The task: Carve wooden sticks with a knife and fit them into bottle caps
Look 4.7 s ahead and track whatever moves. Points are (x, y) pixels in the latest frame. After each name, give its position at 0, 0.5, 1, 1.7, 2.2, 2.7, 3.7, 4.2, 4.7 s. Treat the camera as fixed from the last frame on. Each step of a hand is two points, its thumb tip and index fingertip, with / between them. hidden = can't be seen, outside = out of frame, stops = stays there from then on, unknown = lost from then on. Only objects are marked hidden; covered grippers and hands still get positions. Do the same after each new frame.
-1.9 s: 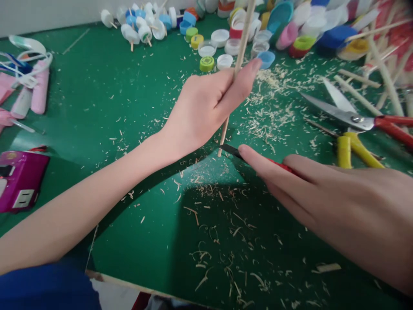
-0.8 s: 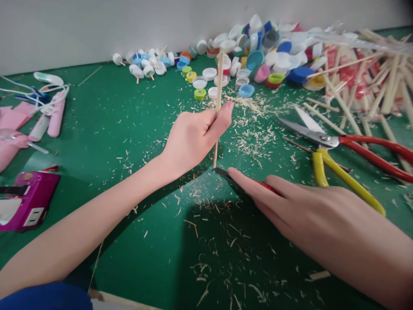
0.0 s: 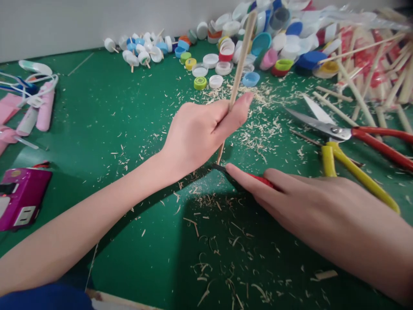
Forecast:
wooden stick: (236, 90) (233, 90) (247, 88) (266, 91) (247, 91) (265, 97) (246, 86) (266, 93) (234, 90)
red utility knife: (257, 179) (260, 175) (265, 168) (272, 176) (267, 178) (272, 183) (269, 183) (257, 185) (264, 180)
left hand: (257, 98)/(221, 136) (269, 96)/(213, 136) (271, 108)/(236, 125) (273, 117)/(252, 128) (285, 111)/(232, 133) (287, 115)/(244, 133) (260, 102)/(233, 134) (269, 102)/(231, 134) (246, 99)/(225, 126)
right hand: (288, 192)/(234, 167) (286, 188)/(236, 163) (302, 185)/(242, 158) (304, 192)/(241, 164) (304, 196)/(245, 159) (306, 206)/(248, 168) (302, 201)/(244, 166) (289, 203)/(236, 170) (307, 197)/(244, 161)

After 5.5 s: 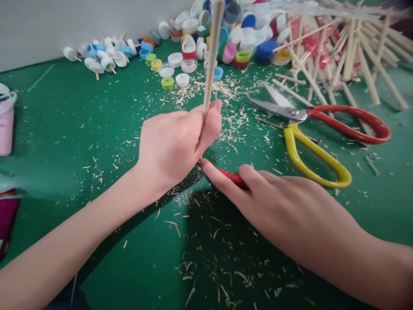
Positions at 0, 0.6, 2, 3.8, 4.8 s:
wooden stick: (182, 85) (175, 82) (176, 73) (199, 79) (174, 170)
right hand: (250, 187)/(208, 164) (247, 187)/(209, 164) (256, 179)/(204, 161) unknown

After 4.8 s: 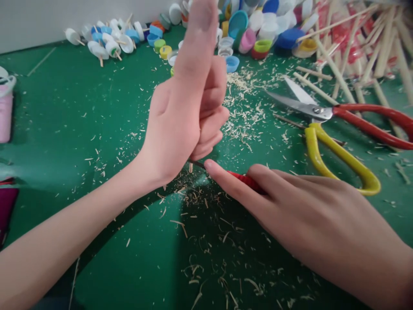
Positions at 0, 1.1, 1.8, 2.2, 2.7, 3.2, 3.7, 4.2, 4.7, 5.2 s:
wooden stick: (191, 167) (167, 7) (172, 120) (174, 161) (179, 162) (236, 10) (189, 27) (173, 41) (181, 33) (188, 25)
red utility knife: (241, 178) (231, 173) (231, 187) (236, 182) (235, 179) (234, 187) (240, 181) (238, 186) (236, 187) (238, 180)
right hand: (272, 192)/(212, 163) (260, 184)/(205, 160) (263, 201)/(204, 170) (262, 197)/(209, 167) (269, 196)/(206, 165) (251, 201)/(207, 174) (265, 199)/(210, 165) (277, 207)/(209, 170) (268, 207)/(208, 175) (269, 196)/(210, 164)

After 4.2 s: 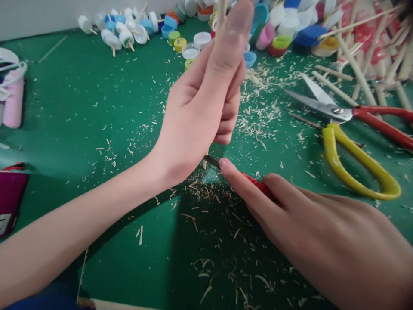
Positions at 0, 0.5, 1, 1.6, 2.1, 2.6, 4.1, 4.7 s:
wooden stick: hidden hidden hidden (208, 75) (227, 79) (227, 82) (212, 74) (220, 71)
red utility knife: (256, 183) (252, 185) (256, 177) (252, 187) (260, 175) (253, 191) (259, 173) (267, 171)
right hand: (295, 206)/(227, 165) (283, 207)/(224, 171) (287, 195)/(227, 159) (281, 204)/(225, 169) (283, 196)/(231, 157) (294, 216)/(229, 171) (291, 193)/(232, 158) (291, 194)/(234, 158)

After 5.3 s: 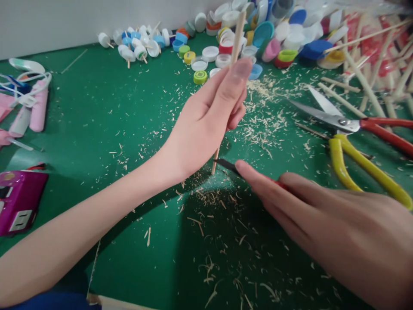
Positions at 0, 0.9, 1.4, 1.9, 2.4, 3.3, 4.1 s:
wooden stick: (228, 90) (226, 86) (224, 93) (227, 92) (226, 94) (236, 110) (226, 104)
red utility knife: (274, 183) (262, 191) (264, 188) (267, 185) (270, 182) (263, 192) (269, 185)
left hand: (270, 36)/(240, 107) (252, 54)/(238, 103) (246, 58)/(245, 104) (284, 27)/(244, 108) (263, 36)/(239, 111) (251, 83)/(231, 133) (242, 30)/(227, 117)

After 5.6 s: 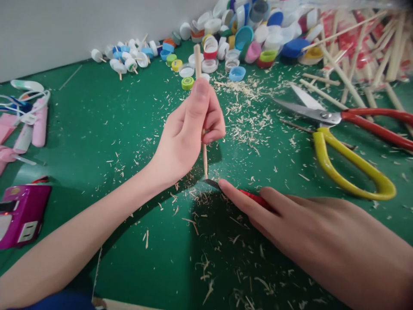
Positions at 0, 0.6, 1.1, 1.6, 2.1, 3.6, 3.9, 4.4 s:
wooden stick: (201, 112) (201, 109) (199, 114) (200, 115) (197, 117) (201, 109) (200, 108) (198, 104)
red utility knife: (254, 197) (254, 182) (255, 186) (257, 184) (252, 177) (254, 191) (250, 193) (251, 187)
left hand: (215, 59)/(203, 132) (221, 72)/(205, 127) (214, 77)/(206, 130) (223, 77)/(203, 128) (232, 78)/(200, 129) (242, 90)/(214, 136) (232, 95)/(208, 134) (217, 95)/(210, 129)
right hand: (291, 217)/(227, 183) (279, 200)/(225, 168) (281, 203)/(226, 172) (276, 196)/(228, 172) (270, 190)/(222, 167) (276, 208)/(222, 180) (281, 212)/(223, 182) (278, 203)/(223, 178)

